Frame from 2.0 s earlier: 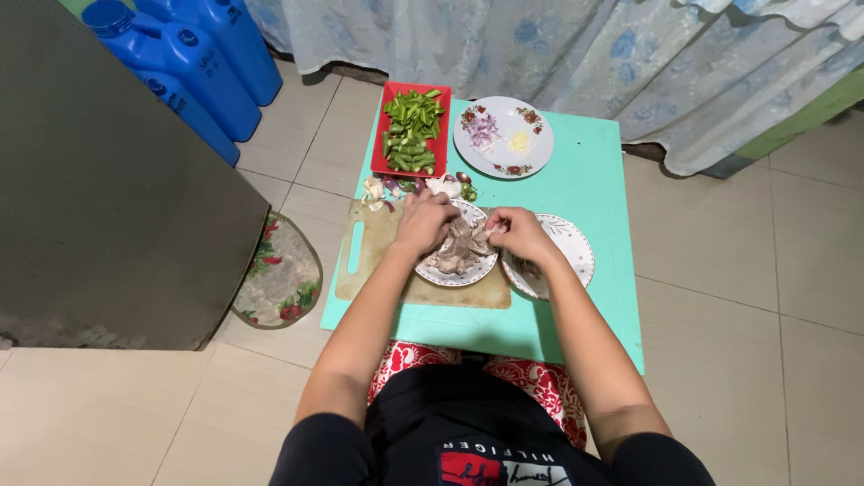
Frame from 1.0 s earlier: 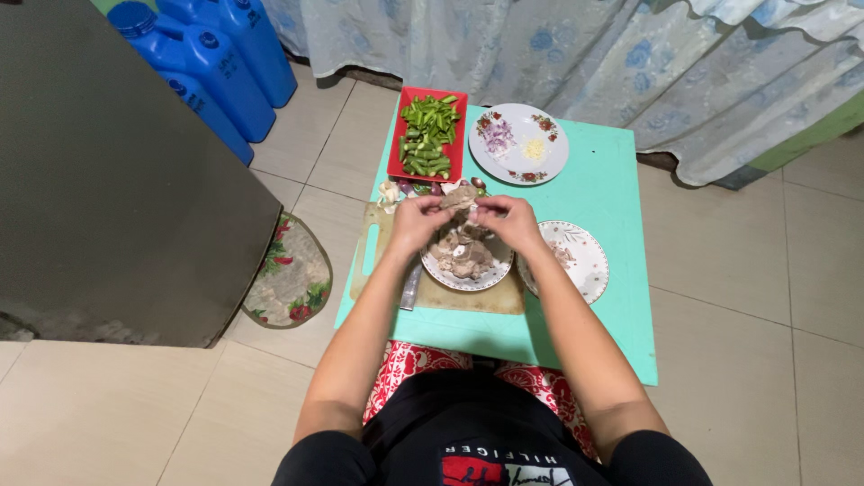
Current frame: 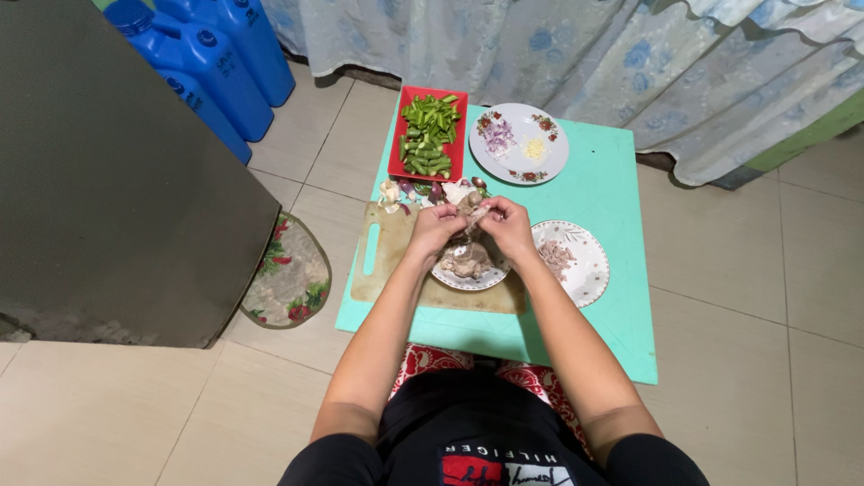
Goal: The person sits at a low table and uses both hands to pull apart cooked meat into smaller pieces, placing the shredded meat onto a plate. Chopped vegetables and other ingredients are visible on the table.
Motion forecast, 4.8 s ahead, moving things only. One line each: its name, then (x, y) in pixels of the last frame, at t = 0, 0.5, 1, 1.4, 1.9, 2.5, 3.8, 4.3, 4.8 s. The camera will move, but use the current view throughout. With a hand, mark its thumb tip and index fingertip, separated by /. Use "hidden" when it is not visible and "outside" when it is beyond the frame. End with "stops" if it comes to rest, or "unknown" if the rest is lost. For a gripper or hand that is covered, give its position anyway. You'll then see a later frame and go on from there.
large chunk of cooked meat: (468, 208) (462, 204) (460, 212) (466, 219) (472, 228) stops
small piece of cooked meat: (482, 212) (480, 213) (471, 212) (523, 215) (579, 239) (575, 237) (574, 247) stops
left hand: (467, 221)/(465, 217) (458, 216)/(457, 217) (454, 222)/(447, 212) (516, 229)/(513, 213) (578, 244)/(575, 232) (567, 237)/(565, 235) (567, 244)/(557, 236) (567, 246)/(560, 238) (573, 246)/(568, 244)
right hand: (481, 219)/(480, 210) (488, 215)/(487, 209) (473, 217)/(469, 205) (533, 223)/(534, 212) (592, 247)/(593, 241) (607, 237)/(598, 234) (594, 259)/(591, 250) (594, 246)/(592, 243) (588, 251)/(588, 242)

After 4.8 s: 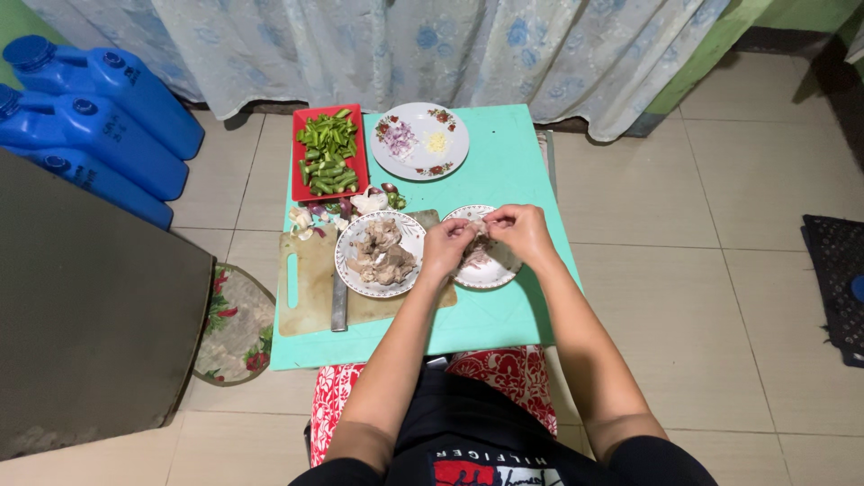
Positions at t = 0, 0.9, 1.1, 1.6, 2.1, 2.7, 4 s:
right hand: (489, 228)/(489, 220) (496, 224)/(496, 220) (498, 222)/(497, 218) (496, 228)/(493, 222) (504, 230)/(496, 223) (489, 244)/(492, 240) (491, 228)/(488, 225)

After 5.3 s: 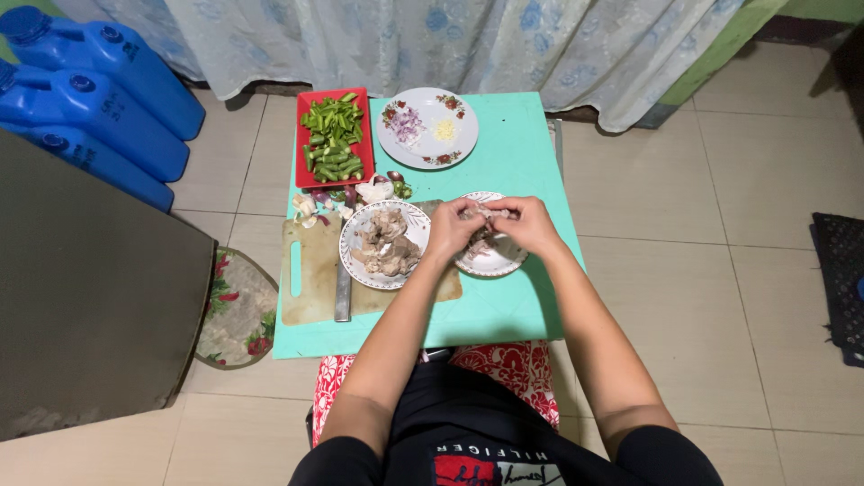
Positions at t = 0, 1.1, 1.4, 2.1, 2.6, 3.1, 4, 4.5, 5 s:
right hand: (496, 221)/(487, 208) (505, 216)/(498, 206) (503, 215)/(499, 204) (493, 218)/(490, 205) (498, 220)/(497, 211) (491, 218)/(490, 211) (504, 206)/(504, 202) (500, 217)/(499, 212) (509, 204)/(503, 207)

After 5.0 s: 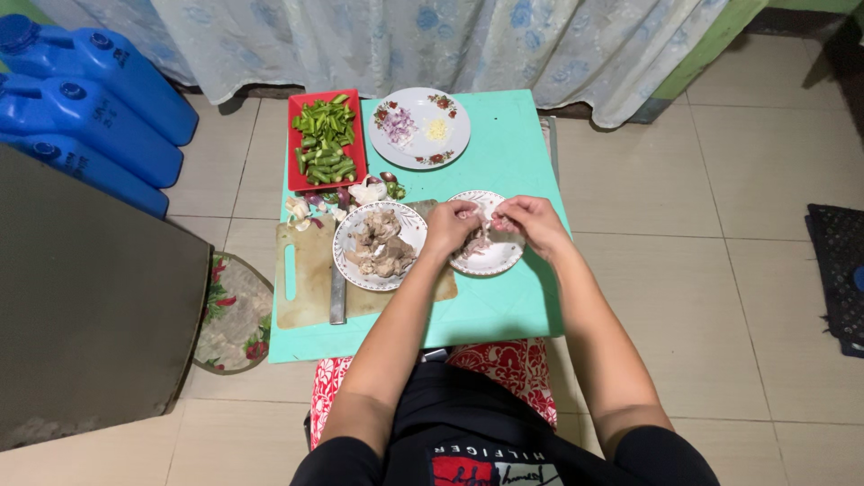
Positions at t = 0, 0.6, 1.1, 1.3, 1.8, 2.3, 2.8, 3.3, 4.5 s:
left hand: (478, 219)/(473, 207) (491, 219)/(488, 214) (488, 216)/(483, 212) (479, 218)/(475, 213) (480, 210)/(489, 215) (473, 214)/(476, 206) (462, 242)/(455, 235) (474, 230)/(473, 216) (485, 224)/(484, 220)
right hand: (503, 207)/(497, 210) (504, 214)/(499, 210) (494, 214)/(492, 217) (496, 207)/(499, 206) (488, 215)/(489, 203) (497, 212)/(491, 205) (501, 224)/(494, 217) (493, 230)/(487, 216) (494, 212)/(490, 210)

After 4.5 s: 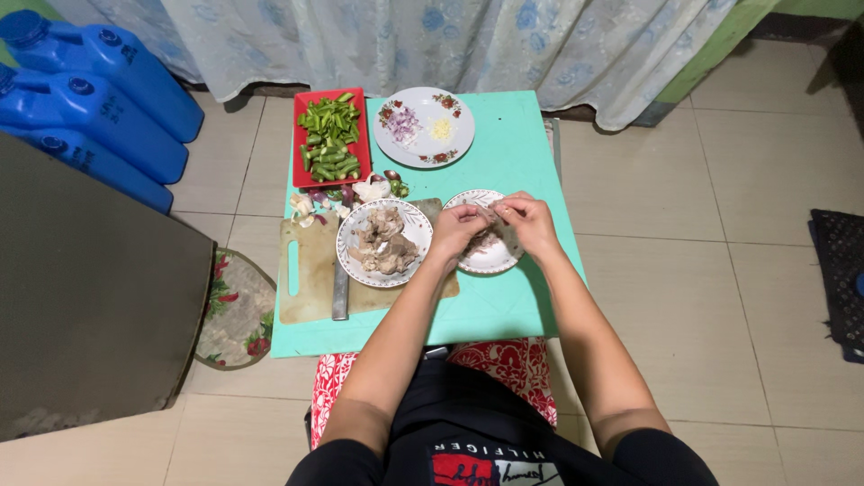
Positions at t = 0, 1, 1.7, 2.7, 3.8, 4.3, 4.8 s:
left hand: (488, 220)/(487, 215) (486, 215)/(488, 214) (488, 215)/(488, 211) (484, 205)/(486, 205) (492, 219)/(492, 218) (464, 214)/(467, 212) (477, 227)/(477, 221)
right hand: (498, 208)/(494, 205) (496, 219)/(497, 211) (496, 215)/(495, 211) (490, 217)/(491, 202) (501, 215)/(498, 211) (492, 230)/(489, 226) (489, 228)/(486, 229)

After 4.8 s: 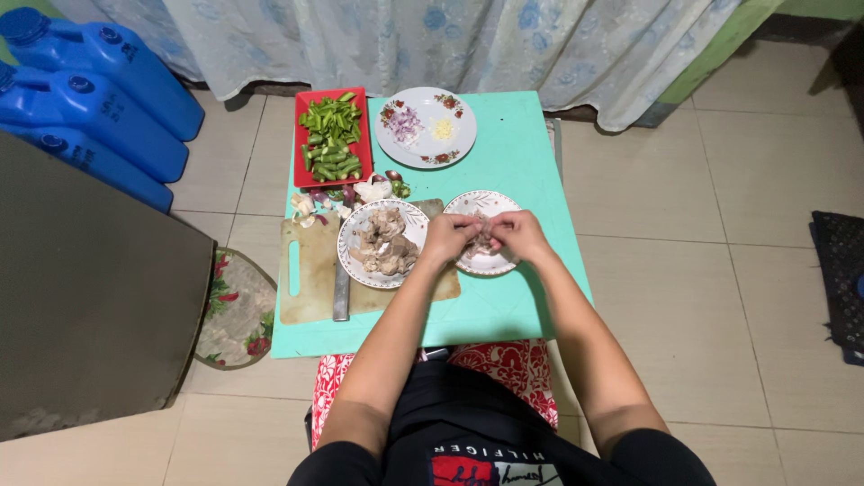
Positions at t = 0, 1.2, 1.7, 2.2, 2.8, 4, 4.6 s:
small piece of cooked meat: (486, 225) (491, 211) (496, 211) (488, 213) (490, 213) (490, 211) (501, 217)
left hand: (478, 228)/(478, 223) (488, 213)/(489, 213) (484, 212)/(486, 212) (482, 213)/(480, 191) (487, 221)/(489, 214) (486, 218)/(484, 198) (473, 221)/(478, 206)
right hand: (491, 230)/(487, 230) (498, 216)/(497, 211) (509, 213)/(511, 209) (495, 221)/(497, 207) (497, 218)/(498, 210) (499, 219)/(495, 213) (510, 209)/(506, 208)

